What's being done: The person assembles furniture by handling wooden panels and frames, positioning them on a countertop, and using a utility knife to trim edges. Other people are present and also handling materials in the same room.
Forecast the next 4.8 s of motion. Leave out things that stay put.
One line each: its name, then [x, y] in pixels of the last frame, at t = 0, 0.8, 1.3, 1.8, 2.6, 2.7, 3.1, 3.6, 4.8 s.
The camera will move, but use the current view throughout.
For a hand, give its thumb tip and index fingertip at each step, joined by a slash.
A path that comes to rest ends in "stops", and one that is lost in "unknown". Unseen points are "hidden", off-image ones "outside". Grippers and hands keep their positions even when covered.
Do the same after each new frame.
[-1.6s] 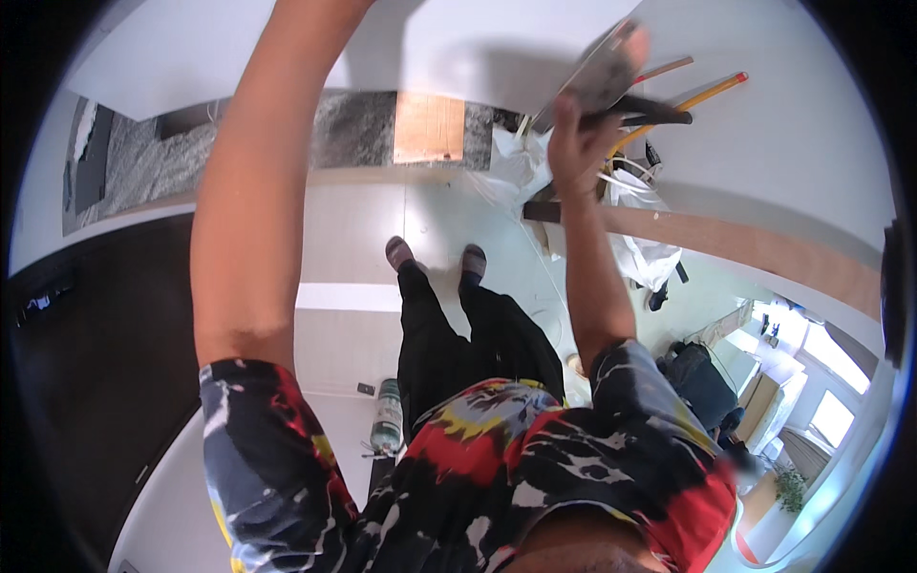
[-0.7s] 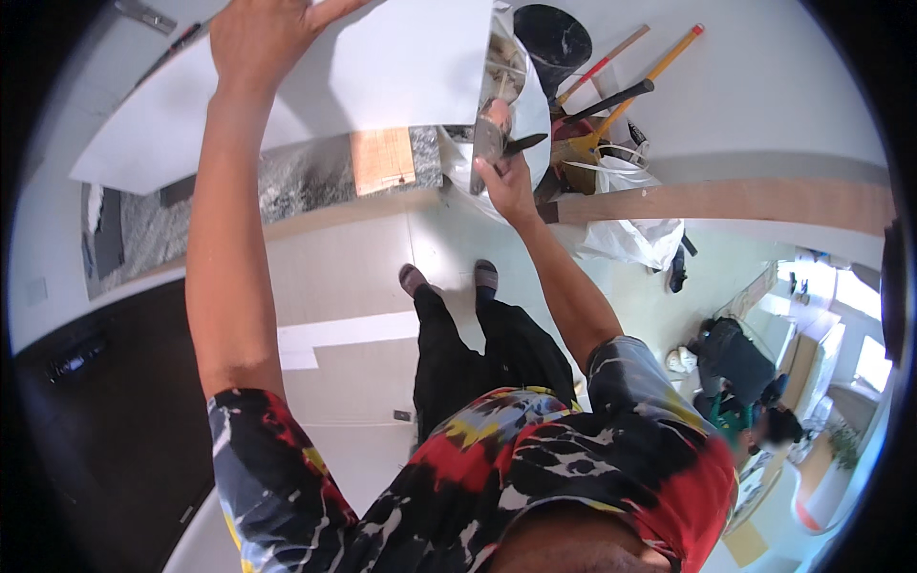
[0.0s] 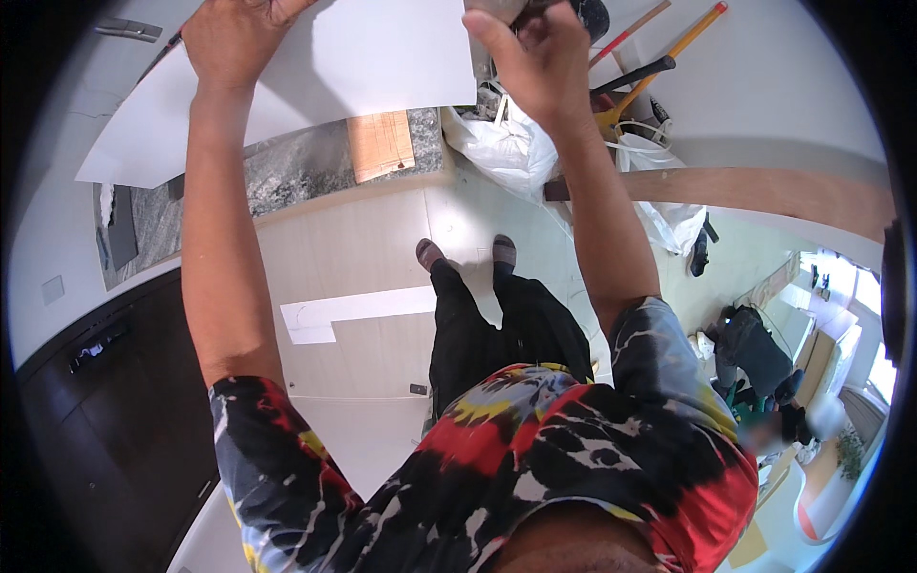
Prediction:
white laminated plywood panel: [294, 74] [296, 78] [226, 129] [217, 163] [262, 105] [261, 110] [220, 107] [186, 140] [78, 341]
metal hand plane: [494, 17] [561, 175] [528, 26] outside outside stops
left hand: outside/[261, 3] [314, 26]/[260, 30] [358, 96]/[299, 75] [330, 127]/[327, 85] [342, 67]/[320, 20] [345, 67]/[322, 18] [358, 60]/outside [300, 234]/[310, 212] [97, 467]/[90, 461]
right hand: [463, 34]/[484, 13] [554, 185]/[559, 174] [537, 54]/[556, 17] outside [454, 141]/[497, 41] [453, 147]/[500, 56] [293, 49]/outside [199, 116]/[177, 88] [242, 184]/[261, 130]

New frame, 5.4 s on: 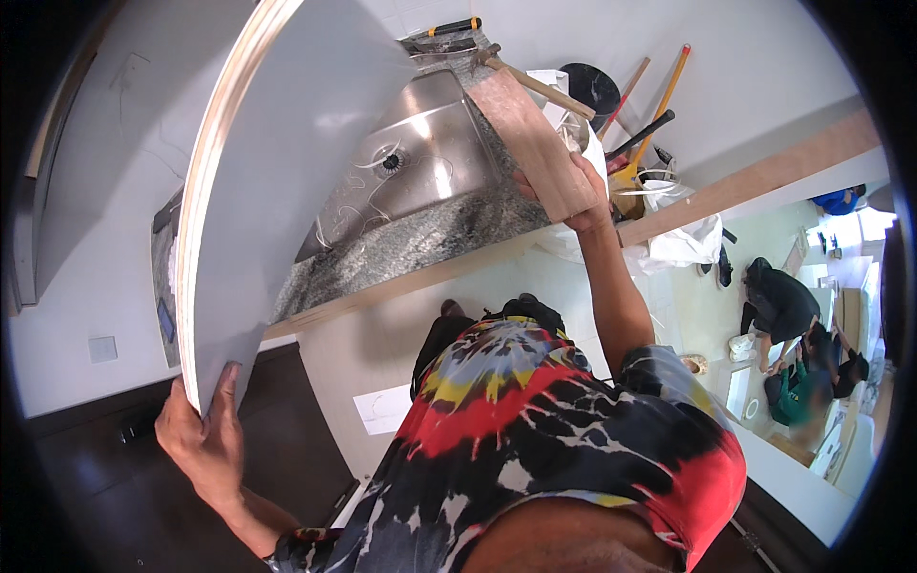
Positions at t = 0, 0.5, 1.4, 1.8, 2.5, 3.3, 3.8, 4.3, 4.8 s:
white laminated plywood panel: [272, 165] [316, 135] [374, 230] [377, 211] [396, 206] [392, 224] [392, 224] [392, 224] [406, 213]
small brown wooden board: [533, 143] [529, 154] [519, 137] [514, 127] [527, 140] [535, 145] [543, 152] [540, 154] [529, 152]
left hand: [222, 368]/[206, 373] [222, 269]/[208, 254] [358, 259]/[356, 239] [382, 275]/[381, 236] [414, 265]/[395, 222] [274, 173]/[265, 175] [287, 164]/[262, 154] [301, 165]/[285, 156] [392, 167]/[378, 148]
right hand: [574, 152]/[535, 144] [558, 161]/[535, 154] [535, 130]/[516, 137] [497, 171]/[495, 158] [536, 157]/[540, 143] [552, 225]/[554, 194] [560, 227]/[560, 207] [545, 231]/[560, 207] [532, 230]/[548, 206]

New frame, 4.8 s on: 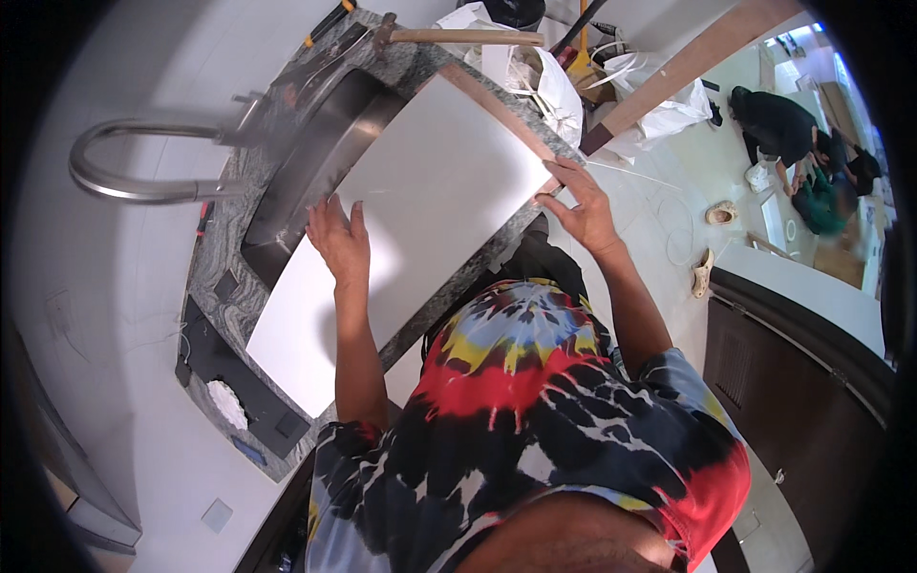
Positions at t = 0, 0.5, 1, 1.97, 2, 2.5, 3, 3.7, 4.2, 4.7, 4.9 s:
white laminated plywood panel: [401, 232] [393, 238] [397, 238] [396, 249] [395, 247] [399, 254] [394, 249] [393, 248] [391, 242] [383, 240] [382, 240]
yellow and black utility knife: [328, 21] [328, 21] [328, 21] [328, 21] [328, 21] [312, 49] [458, 45] [455, 96] [467, 103] [547, 181] [566, 201]
left hand: [364, 206]/[337, 196] [448, 126]/[408, 111] [437, 116]/[399, 110] [491, 139]/[461, 114] [495, 140]/[464, 115] [485, 151]/[458, 128] [471, 141]/[445, 119] [471, 142]/[443, 118] [470, 135]/[442, 114] [461, 133]/[435, 114] [460, 133]/[433, 114]
right hand: [545, 198]/[550, 166] [560, 193]/[554, 167] [566, 190]/[551, 160] [522, 92]/[517, 71] [500, 70]/[495, 53] [325, 37]/[319, 35] [456, 59]/[467, 64] [464, 117]/[472, 106] [481, 125]/[484, 116] [555, 195]/[566, 194] [572, 217]/[585, 215]

